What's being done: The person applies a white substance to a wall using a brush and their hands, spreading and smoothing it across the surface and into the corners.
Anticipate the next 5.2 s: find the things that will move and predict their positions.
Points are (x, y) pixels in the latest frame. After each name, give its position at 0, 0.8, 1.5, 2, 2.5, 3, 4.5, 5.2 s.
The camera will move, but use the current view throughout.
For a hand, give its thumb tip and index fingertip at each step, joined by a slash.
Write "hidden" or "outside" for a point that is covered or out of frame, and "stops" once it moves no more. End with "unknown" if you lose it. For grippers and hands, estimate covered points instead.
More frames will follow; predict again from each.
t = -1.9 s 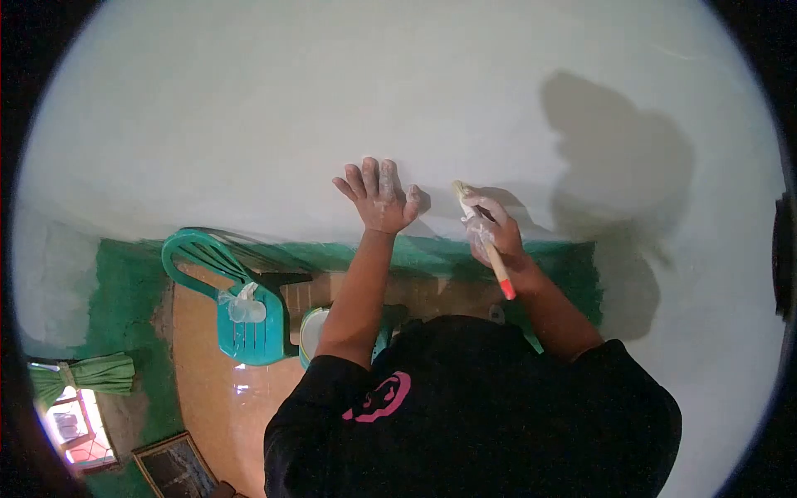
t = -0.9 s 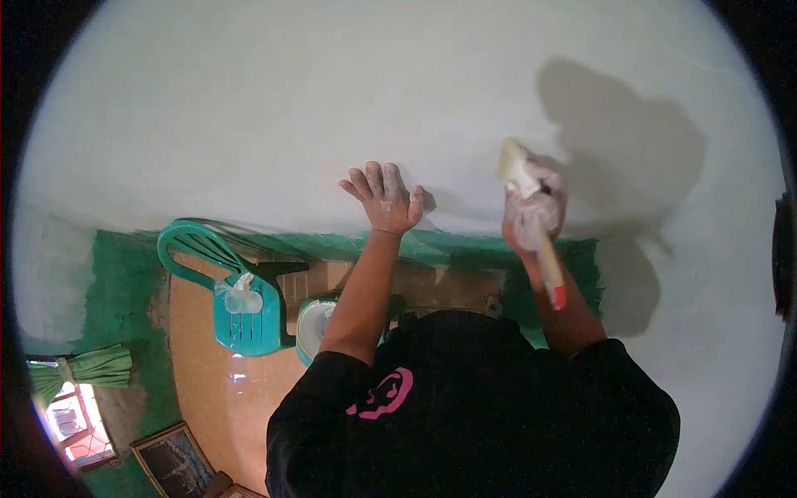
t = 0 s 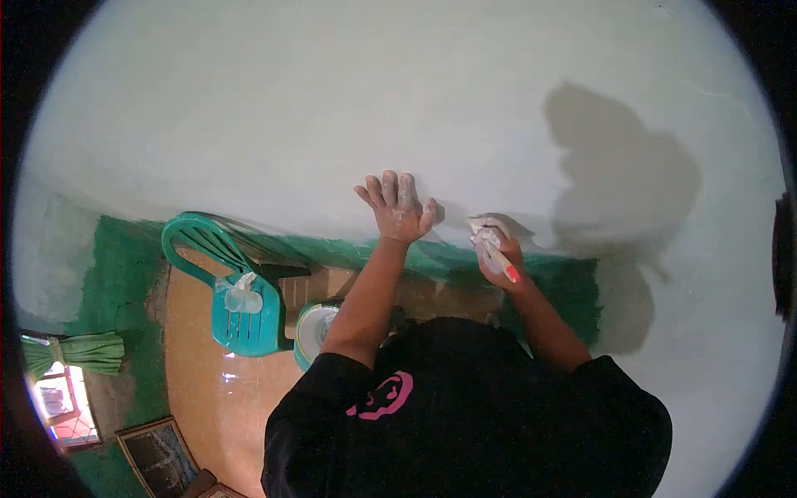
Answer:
paintbrush with red-tipped handle: (491, 247) (521, 240) (528, 239) (551, 232) (519, 233) (478, 240) (498, 222) (481, 216)
left hand: (430, 201)/(405, 173) (431, 206)/(407, 179) (429, 205)/(402, 180) (428, 203)/(401, 179) (429, 202)/(402, 178) (430, 205)/(402, 179) (490, 228)/(495, 198) (484, 214)/(503, 199)
right hand: (477, 240)/(480, 238) (496, 221)/(504, 220) (505, 219)/(516, 215) (526, 213)/(527, 208) (506, 217)/(501, 215) (464, 238)/(458, 233) (490, 219)/(480, 195) (652, 174)/(658, 177)

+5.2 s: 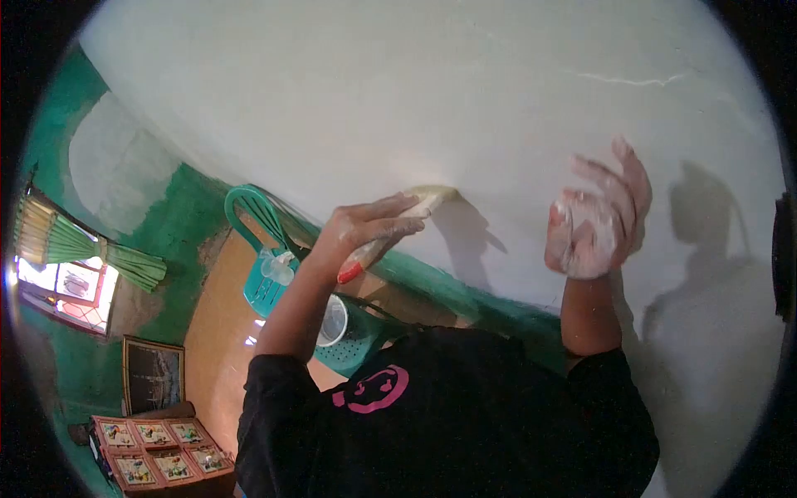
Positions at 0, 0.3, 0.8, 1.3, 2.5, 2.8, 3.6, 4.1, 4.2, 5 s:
paintbrush with red-tipped handle: (394, 230) (401, 226) (408, 240) (415, 241) (411, 259) (382, 225) (339, 214) (383, 260) (383, 263) (341, 256)
left hand: (403, 231)/(414, 220) (410, 234)/(422, 228) (417, 255)/(432, 243) (428, 247)/(432, 247) (421, 267)/(432, 253) (400, 220)/(403, 223) (348, 207)/(356, 211) (387, 257)/(391, 259) (386, 259)/(391, 260) (347, 253)/(344, 260)
right hand: (556, 206)/(567, 210) (542, 196)/(547, 202) (544, 211)/(549, 209) (549, 233)/(556, 228) (536, 227)/(546, 228) (534, 232)/(543, 233) (534, 229)/(537, 228) (523, 216)/(527, 217) (521, 217)/(526, 216) (414, 158)/(426, 158)

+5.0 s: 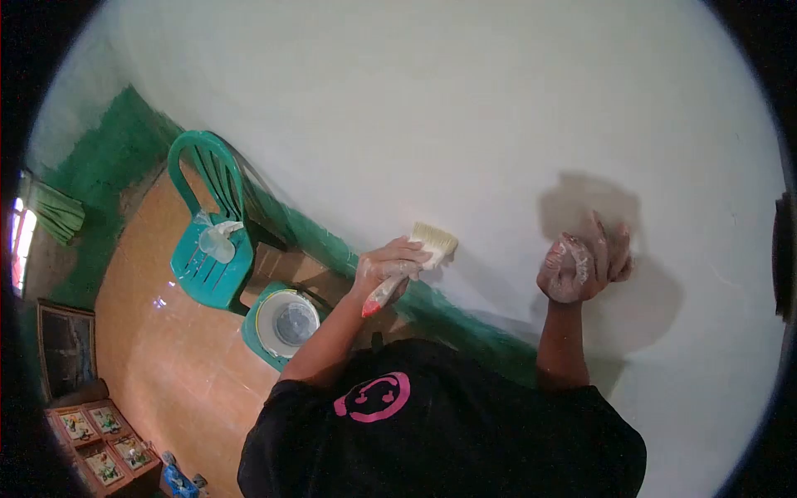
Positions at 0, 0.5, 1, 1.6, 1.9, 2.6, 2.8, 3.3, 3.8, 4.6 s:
paintbrush with red-tipped handle: (408, 266) (367, 196) (355, 241) (390, 234) (386, 264) (410, 224) (402, 261) (431, 226) (425, 265) (466, 295)
left hand: (413, 264)/(415, 272) (387, 198)/(371, 210) (360, 247)/(356, 248) (398, 251)/(386, 252) (388, 276)/(387, 272) (417, 249)/(408, 240) (406, 270)/(403, 270) (438, 242)/(427, 240) (424, 271)/(429, 270) (475, 294)/(478, 303)
right hand: (567, 245)/(566, 243) (556, 239)/(559, 240) (554, 241)/(560, 243) (555, 240)/(563, 229) (553, 241)/(563, 230) (552, 242)/(558, 232) (551, 241)/(559, 232) (551, 242)/(557, 232) (552, 240)/(552, 239) (518, 291)/(517, 281)

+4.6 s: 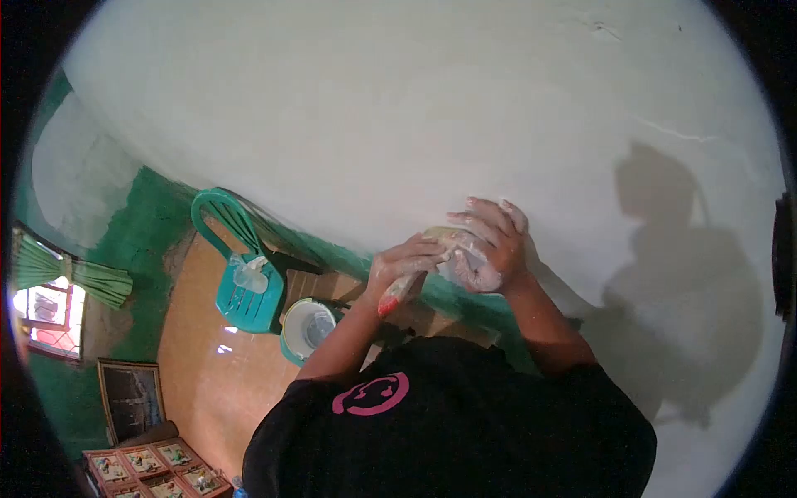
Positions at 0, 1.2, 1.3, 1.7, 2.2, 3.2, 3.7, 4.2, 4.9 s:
paintbrush with red-tipped handle: (417, 265) (569, 293) (613, 296) (589, 310) (655, 326) (667, 327) (592, 314) (658, 321) (664, 335)
left hand: (429, 263)/(432, 271) (563, 270)/(594, 270) (599, 272)/(633, 279) (581, 299)/(601, 299) (634, 287)/(660, 283) (625, 235)/(632, 234) (616, 230)/(621, 223) (601, 228)/(617, 216) (603, 230)/(610, 223)
right hand: (465, 247)/(456, 235) (571, 264)/(583, 248) (607, 261)/(624, 251) (576, 288)/(592, 278) (652, 295)/(667, 293) (673, 293)/(691, 291) (583, 291)/(589, 277) (666, 291)/(681, 293) (669, 300)/(680, 306)

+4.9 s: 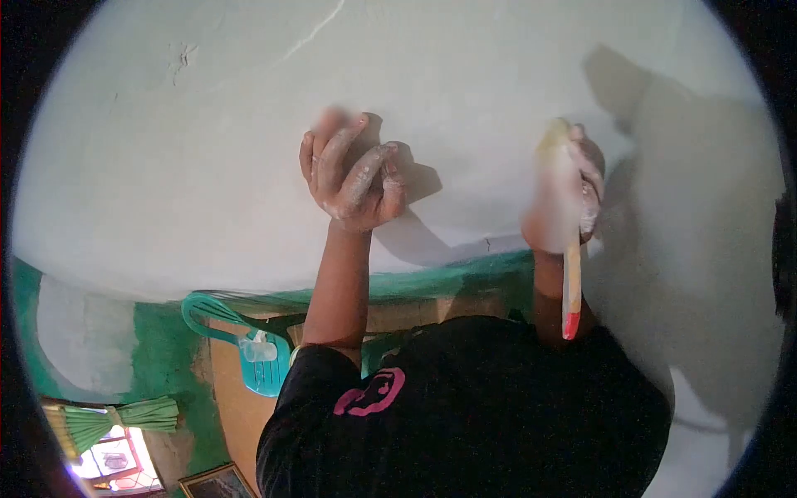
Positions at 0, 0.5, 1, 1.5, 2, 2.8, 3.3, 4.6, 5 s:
paintbrush with red-tipped handle: (567, 224) (474, 233) (545, 224) (459, 242) (560, 220) (559, 220) (439, 263) (566, 205) (460, 247)
left hand: (386, 165)/(390, 152) (384, 161)/(388, 152) (384, 166)/(390, 156) (384, 175)/(386, 151) (385, 182)/(387, 169) (378, 207)/(389, 205) (380, 208)/(388, 206) (406, 203)/(402, 174) (393, 190)/(383, 156)
right hand: (549, 176)/(564, 174) (455, 222)/(456, 210) (524, 191)/(532, 172) (442, 232)/(438, 218) (542, 175)/(560, 170) (533, 178)/(548, 159) (431, 234)/(428, 224) (545, 166)/(553, 167) (436, 231)/(437, 227)

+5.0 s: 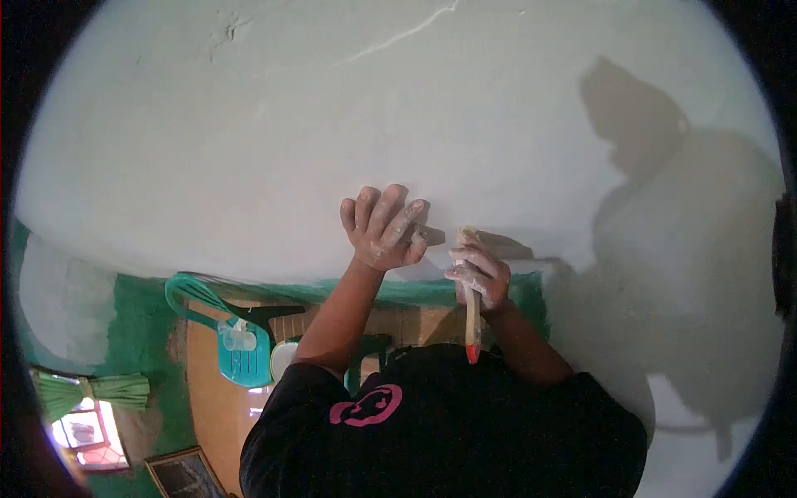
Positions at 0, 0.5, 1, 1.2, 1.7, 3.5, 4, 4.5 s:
paintbrush with red-tipped handle: (471, 289) (554, 273) (468, 289) (521, 277) (474, 284) (505, 236) (431, 274) (428, 269)
left hand: (420, 229)/(419, 199) (422, 230)/(416, 201) (417, 234)/(409, 203) (416, 232)/(408, 204) (413, 232)/(409, 202) (348, 222)/(317, 181) (350, 223)/(322, 185) (352, 223)/(324, 186)
right hand: (452, 271)/(455, 269) (530, 251)/(541, 245) (448, 270)/(449, 270) (494, 258)/(503, 253) (456, 264)/(459, 262) (465, 204)/(467, 188) (417, 242)/(418, 225) (423, 238)/(434, 220)

